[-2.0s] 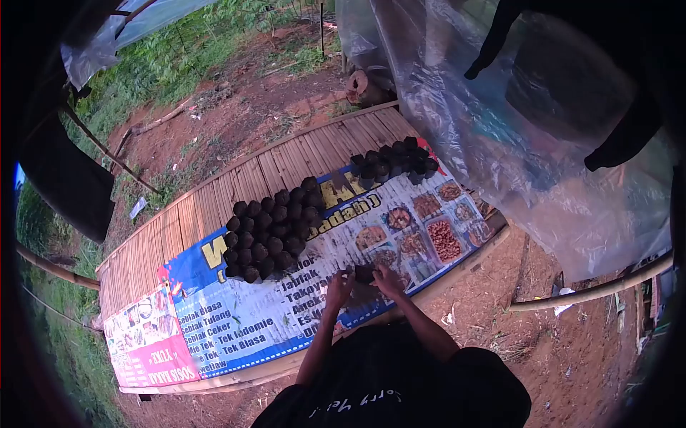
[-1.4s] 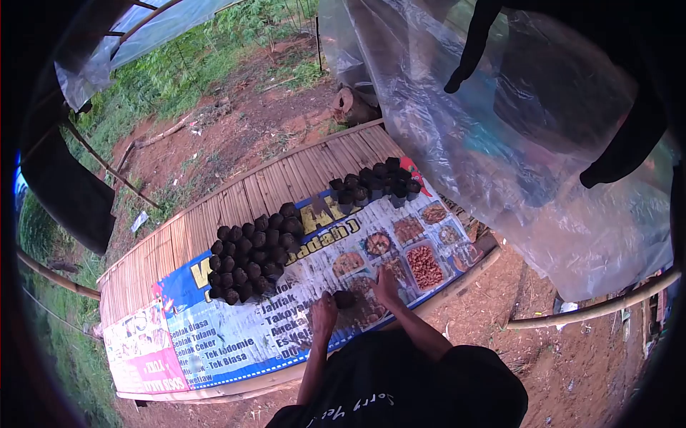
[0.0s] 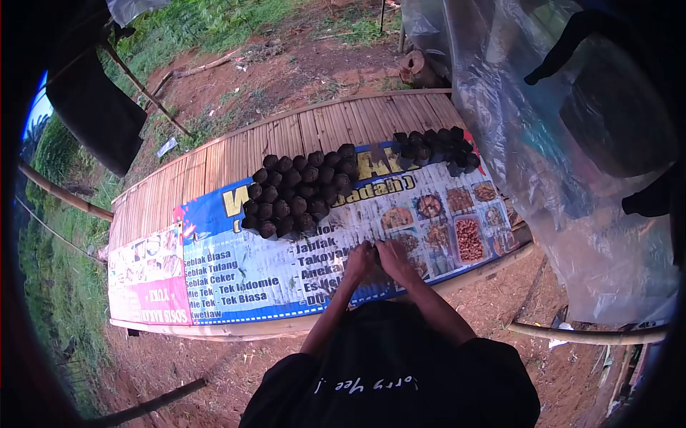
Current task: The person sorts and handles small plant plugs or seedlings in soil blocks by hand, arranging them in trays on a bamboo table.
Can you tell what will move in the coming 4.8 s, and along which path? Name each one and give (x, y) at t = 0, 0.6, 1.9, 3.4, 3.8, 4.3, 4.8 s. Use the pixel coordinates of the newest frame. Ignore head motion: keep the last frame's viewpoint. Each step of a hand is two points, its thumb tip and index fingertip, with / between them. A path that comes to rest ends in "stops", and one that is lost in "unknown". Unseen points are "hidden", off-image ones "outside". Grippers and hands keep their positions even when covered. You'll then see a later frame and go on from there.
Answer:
left hand: (373, 250)/(370, 247) (376, 252)/(369, 245) (379, 267)/(375, 243) stops

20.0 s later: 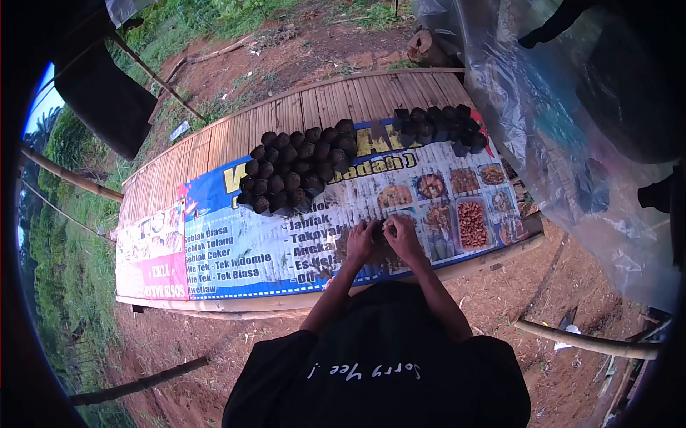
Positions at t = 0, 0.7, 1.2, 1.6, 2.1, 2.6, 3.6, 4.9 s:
thin wooden stick: (386, 227) (385, 229) hidden hidden hidden hidden hidden (397, 219)
right hand: (387, 227)/(390, 224) (384, 229)/(388, 226) (386, 228)/(390, 226) (383, 229)/(387, 227) (385, 230)/(388, 227) (385, 231)/(387, 229) (384, 229)/(387, 227) (400, 221)/(402, 219)

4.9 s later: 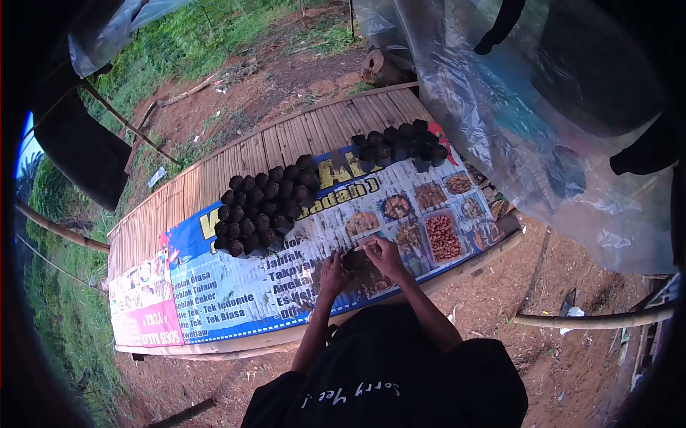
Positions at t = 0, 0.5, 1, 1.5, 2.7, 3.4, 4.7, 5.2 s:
left hand: (352, 275)/(342, 249) (342, 282)/(326, 257) (347, 275)/(333, 252) (342, 269)/(331, 258) (344, 264)/(338, 255) (340, 265)/(334, 253) (332, 269)/(325, 254) (331, 270)/(327, 254)
right hand: (366, 248)/(368, 245) (429, 232)/(430, 226) (437, 221)/(441, 212) (422, 228)/(425, 224) (356, 258)/(354, 259) (352, 260)/(352, 258) (344, 265)/(350, 257) (346, 265)/(348, 257)

